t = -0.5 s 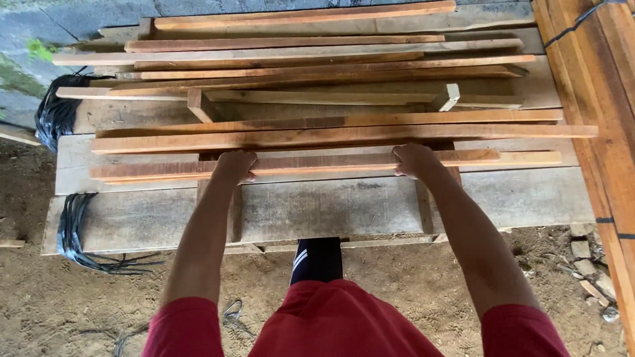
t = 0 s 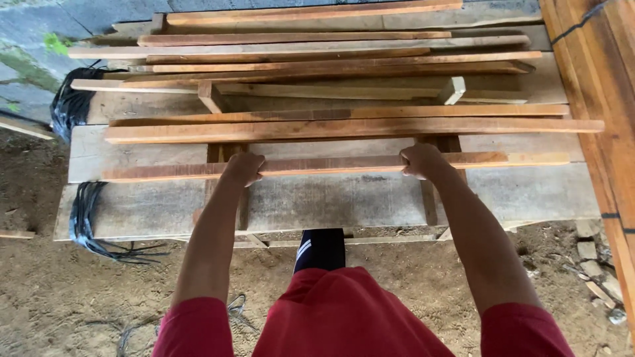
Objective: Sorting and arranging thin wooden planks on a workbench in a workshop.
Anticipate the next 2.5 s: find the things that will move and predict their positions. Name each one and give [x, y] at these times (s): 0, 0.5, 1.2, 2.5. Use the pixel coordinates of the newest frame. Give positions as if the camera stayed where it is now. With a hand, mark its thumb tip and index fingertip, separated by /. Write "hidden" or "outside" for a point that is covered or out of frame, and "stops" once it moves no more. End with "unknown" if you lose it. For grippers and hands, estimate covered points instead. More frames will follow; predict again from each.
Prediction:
stack of thin reddish wooden planks: [335, 166] [337, 196] stops
left hand: [260, 178]/[258, 167] [259, 206]/[256, 197] [319, 212]/[319, 191] [265, 200]/[253, 198]
right hand: [405, 174]/[409, 165] [411, 204]/[415, 197] [340, 214]/[337, 195] [395, 193]/[412, 197]

